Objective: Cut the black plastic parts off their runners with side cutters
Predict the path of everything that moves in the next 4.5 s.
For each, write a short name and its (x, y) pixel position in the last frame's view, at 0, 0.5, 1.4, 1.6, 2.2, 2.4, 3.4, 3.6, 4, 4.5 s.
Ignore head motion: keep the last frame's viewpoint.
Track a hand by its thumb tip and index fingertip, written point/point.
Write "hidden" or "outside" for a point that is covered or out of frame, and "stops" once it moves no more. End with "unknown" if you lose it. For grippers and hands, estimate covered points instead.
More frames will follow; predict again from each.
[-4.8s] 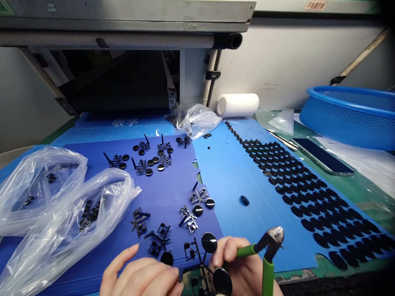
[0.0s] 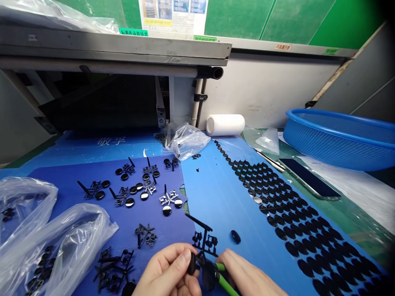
green-handled side cutters: hidden hidden (236, 197) (247, 207) (258, 281) (259, 285) (232, 281) (222, 268) (231, 192) (251, 234)
black plastic runner: hidden (213, 253) (210, 214) (217, 242) (221, 246) (223, 250) (207, 254) (206, 215) (217, 208) (213, 259)
black plastic disc: hidden hidden hidden hidden (223, 260) (222, 267) (197, 273) (190, 268) (233, 267) (230, 263)

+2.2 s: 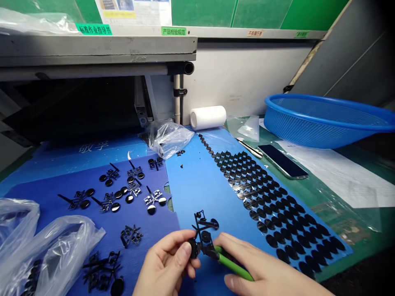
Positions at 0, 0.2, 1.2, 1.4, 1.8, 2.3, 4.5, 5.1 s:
green-handled side cutters: (225, 260) (225, 264) (207, 262) (198, 254) (206, 186) (209, 226) hidden hidden
black plastic runner: (203, 234) (204, 237) (184, 244) (182, 210) (193, 202) (179, 251) outside outside
black plastic disc: (193, 248) (193, 254) (174, 262) (171, 258) (209, 251) (207, 248) stops
left hand: (195, 242)/(195, 234) (193, 248)/(195, 239) (174, 255)/(177, 247) (169, 253)/(174, 245) (209, 253)/(218, 254) (168, 242)/(178, 237) outside outside
right hand: (234, 282)/(215, 262) (231, 283)/(210, 264) (227, 275)/(200, 260) (224, 267)/(212, 270) (202, 200)/(206, 197) (189, 235)/(192, 236) unknown

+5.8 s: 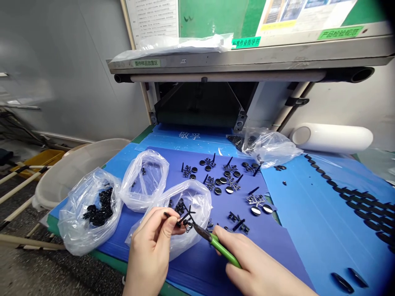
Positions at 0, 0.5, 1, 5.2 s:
green-handled side cutters: (216, 242) (218, 244) (219, 247) (296, 282)
black plastic runner: (186, 219) (189, 224) (194, 226) (296, 289)
left hand: (176, 217)/(180, 220) (171, 227)/(180, 232) (176, 228)/(186, 233) (283, 268)/(276, 279)

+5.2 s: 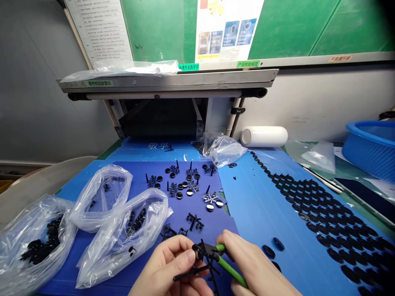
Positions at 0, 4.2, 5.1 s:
green-handled side cutters: (222, 259) (224, 279) (215, 290)
black plastic runner: (207, 263) outside (218, 267)
pair of small black buttons: hidden (183, 274) (183, 266)
left hand: (200, 248)/(196, 260) (191, 270)/(182, 279) (186, 260)/(179, 273)
right hand: (245, 282)/(221, 261) outside outside

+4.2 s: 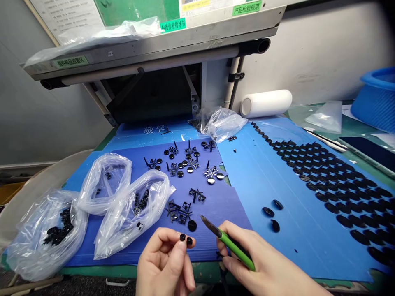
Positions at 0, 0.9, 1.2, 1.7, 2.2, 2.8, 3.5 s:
green-handled side cutters: (226, 239) (218, 248) (224, 234) (223, 243) (224, 244) (224, 247) (233, 239)
black plastic runner: (222, 263) (221, 230) stops
pair of small black buttons: (186, 239) (185, 233) (187, 228) (191, 227) (194, 231) stops
left hand: (192, 235)/(186, 244) (187, 228)/(183, 238) (188, 225)/(186, 233) (193, 224)/(190, 231) (197, 225)/(194, 233) stops
right hand: (228, 254)/(225, 259) (236, 258)/(220, 253) (236, 242)/(224, 236) (242, 260)/(223, 239) (238, 252)/(225, 242) (241, 262)/(227, 251) (238, 251)/(232, 252)

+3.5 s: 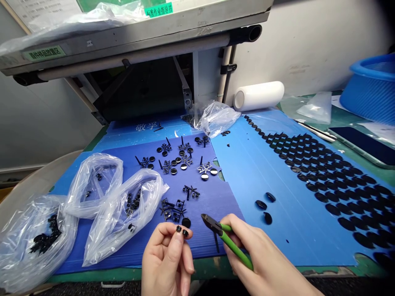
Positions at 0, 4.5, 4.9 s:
green-handled side cutters: (225, 235) (248, 229) (248, 226)
black plastic runner: (179, 211) (179, 211) (202, 228)
left hand: (184, 226)/(184, 235) (171, 206)/(173, 207) (188, 227)/(196, 230)
right hand: (231, 247)/(224, 249) (236, 238)/(232, 242) (230, 239)/(228, 235)

